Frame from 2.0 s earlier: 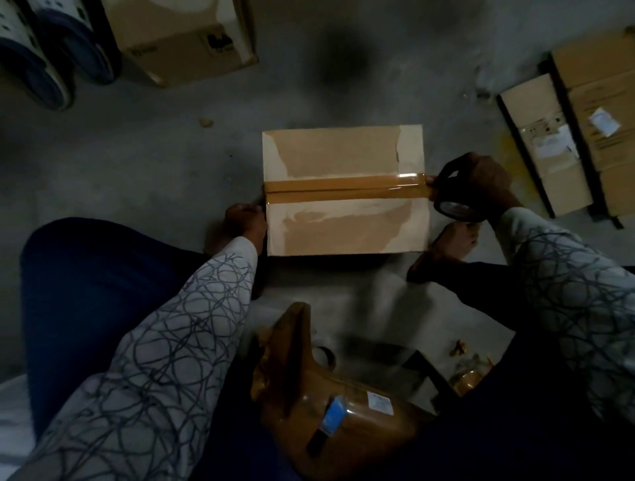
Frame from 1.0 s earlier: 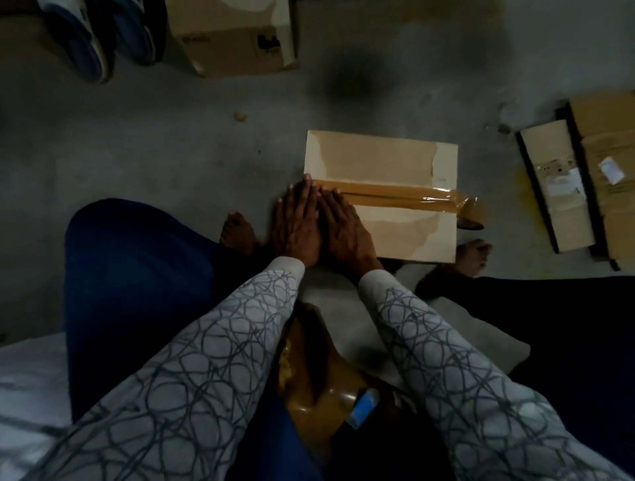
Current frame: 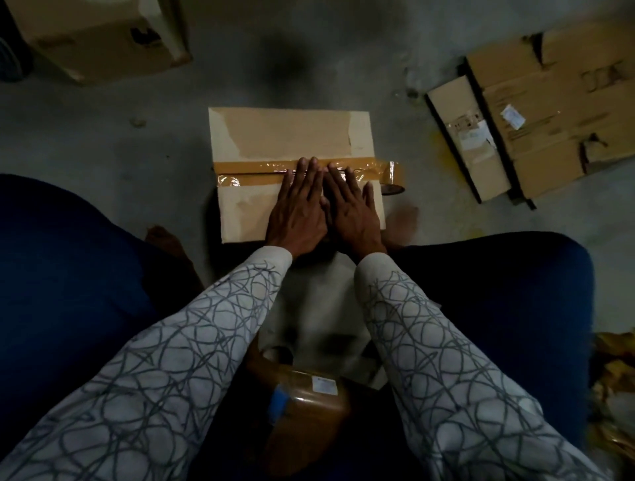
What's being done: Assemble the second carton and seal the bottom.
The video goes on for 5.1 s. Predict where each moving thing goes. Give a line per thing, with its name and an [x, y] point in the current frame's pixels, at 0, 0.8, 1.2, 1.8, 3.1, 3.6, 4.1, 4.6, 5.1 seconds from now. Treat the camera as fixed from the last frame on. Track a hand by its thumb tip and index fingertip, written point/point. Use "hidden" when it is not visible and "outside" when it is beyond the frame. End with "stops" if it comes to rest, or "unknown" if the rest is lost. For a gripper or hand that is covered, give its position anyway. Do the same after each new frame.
taped cardboard carton: [296, 175] [277, 182] [285, 195] stops
brown packing tape roll: [392, 178] [392, 178] [392, 178] [392, 178] [392, 178] [392, 178] [379, 196] [393, 191] [394, 188]
blue utility knife: [277, 409] [277, 409] [277, 409] [277, 409] [438, 217] [381, 219] [373, 221] [377, 211] [340, 208]
left hand: [323, 200]/[317, 167] [336, 212]/[345, 193] [274, 354]/[287, 332] [277, 360]/[275, 344] [371, 180]/[361, 180] [370, 170]/[372, 149] [372, 184]/[367, 169] [383, 190]/[390, 173] [384, 182]/[391, 165]
right hand: [326, 198]/[328, 171] [336, 209]/[349, 177] [275, 353]/[280, 314] [293, 360]/[291, 320] [430, 210]/[427, 216] [381, 214]/[379, 220] [380, 211]/[369, 219] [382, 205]/[383, 203] [403, 214]/[409, 209]

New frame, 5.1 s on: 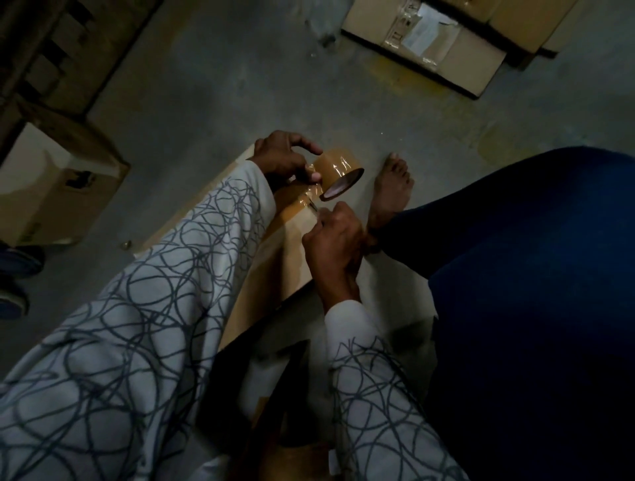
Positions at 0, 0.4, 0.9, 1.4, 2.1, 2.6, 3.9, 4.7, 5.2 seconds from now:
brown packing tape roll: [337, 174] [294, 135] [164, 413] [208, 455] [250, 439] [331, 425] outside [352, 375] [326, 319]
blue utility knife: [317, 212] [328, 225] [160, 402] outside outside outside hidden outside [326, 388]
left hand: [321, 176]/[318, 153] [281, 128]/[264, 123] [169, 383]/[146, 381] [198, 474]/[176, 464] [206, 459]/[176, 461] [188, 457]/[184, 443] [124, 428]/[118, 456] [211, 271]/[196, 261] [220, 186]/[222, 199]
right hand: [384, 178]/[388, 167] [325, 226]/[325, 222] [229, 298]/[217, 288] [201, 405]/[198, 428] [179, 436]/[197, 419] [232, 398]/[265, 393] outside/[246, 468] [282, 361]/[345, 352] [270, 300]/[320, 306]

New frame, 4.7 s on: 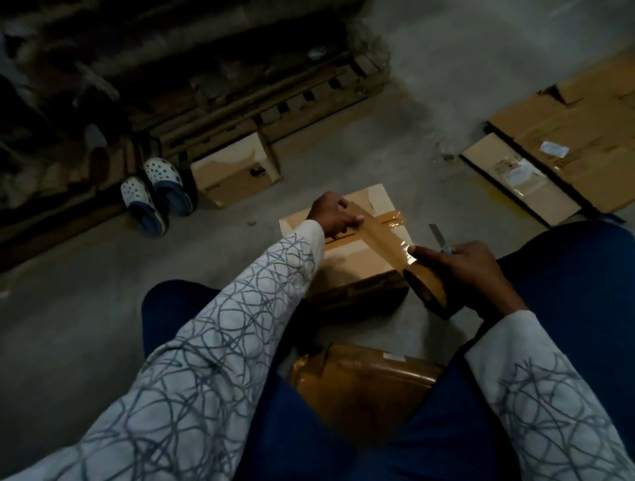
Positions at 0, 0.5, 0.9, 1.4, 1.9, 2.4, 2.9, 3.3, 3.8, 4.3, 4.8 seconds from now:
brown packing tape roll: [433, 286] [429, 253] [418, 240] [411, 234] [406, 236] [422, 246] [426, 281] [423, 280] [420, 283] [416, 281] [411, 285]
blue utility knife: [443, 243] [437, 229] [434, 221] [425, 211] [417, 215] [433, 220] [435, 260] [432, 263] [432, 263] [430, 261] [433, 265]
left hand: [361, 220]/[351, 214] [376, 188]/[375, 194] [393, 180]/[386, 177] [385, 178]/[378, 181] [388, 182]/[382, 186] [388, 181]/[389, 188] [392, 186]/[388, 193] [387, 192]/[390, 191] [401, 216]/[394, 220] [414, 235]/[404, 238] [417, 244]/[415, 235]
right hand: [409, 247]/[433, 272] [408, 225]/[427, 246] [431, 214]/[423, 235] [425, 209]/[423, 225] [414, 207]/[413, 222] [428, 213]/[430, 234] [424, 249]/[432, 275] [424, 250]/[428, 277] [425, 252]/[429, 277] [423, 250]/[425, 274] [433, 254]/[422, 273]

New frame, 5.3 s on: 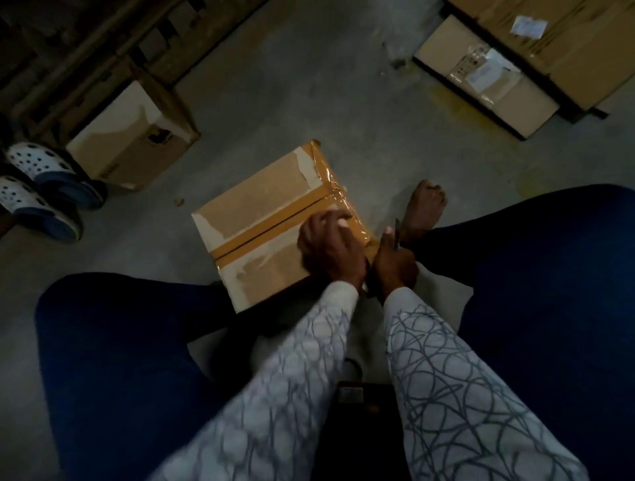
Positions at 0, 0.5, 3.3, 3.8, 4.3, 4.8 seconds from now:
brown packing tape roll: [373, 273] [377, 274] [378, 309] [270, 341] [254, 364] [251, 356]
blue utility knife: [397, 235] [390, 232] hidden [372, 269] [302, 192] [302, 192]
left hand: [341, 230]/[349, 221] [377, 238]/[372, 241] [374, 290]/[365, 282] [285, 311]/[272, 316] [241, 339]/[242, 330] [232, 317]/[237, 332]
right hand: [393, 227]/[389, 250] [381, 229]/[389, 249] [378, 279]/[425, 207] [364, 303]/[369, 295] [312, 322]/[333, 302] [229, 359]/[244, 351]

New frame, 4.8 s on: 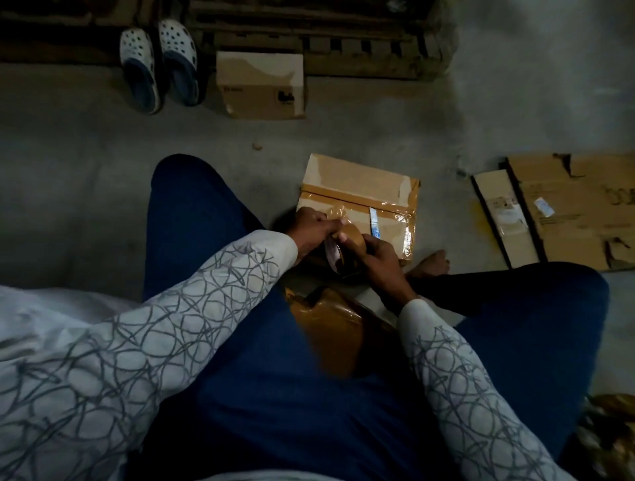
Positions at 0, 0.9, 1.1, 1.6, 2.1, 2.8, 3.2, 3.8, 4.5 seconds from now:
brown packing tape roll: [344, 250] [336, 253] [339, 252] [342, 244] [343, 248] [355, 267] [362, 273] [339, 266] [337, 244]
left hand: [347, 220]/[341, 231] [335, 236]/[333, 229] [341, 236]/[336, 229] [339, 228]/[339, 222] [332, 223]/[331, 217] [307, 188]/[302, 188] [290, 161]/[287, 162] [310, 151]/[309, 146] [320, 150]/[314, 148]
right hand: [344, 237]/[340, 245] [330, 248]/[334, 257] [331, 245]/[337, 257] [333, 235]/[340, 250] [334, 231]/[354, 217] [342, 241]/[350, 240] [350, 249]/[358, 243] [333, 245]/[343, 242] [334, 222]/[339, 225]

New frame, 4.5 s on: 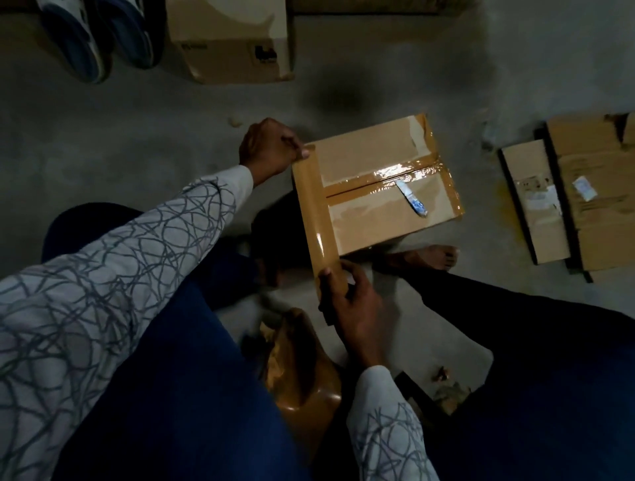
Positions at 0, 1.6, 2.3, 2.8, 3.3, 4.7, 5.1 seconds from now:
brown packing tape roll: [334, 294] [338, 274] [346, 285] [347, 283] [339, 276] [357, 286] [358, 292]
left hand: [310, 153]/[302, 149] [304, 145]/[293, 168] [306, 153]/[294, 173] [312, 160]/[301, 160] [307, 166]/[284, 164] [360, 266]/[348, 266] [356, 268]/[348, 278]
right hand: [329, 267]/[337, 261] [330, 241]/[344, 251] [337, 256]/[356, 268] [330, 254]/[354, 261] [326, 250]/[354, 250] [385, 229]/[388, 219] [374, 246]/[384, 217]

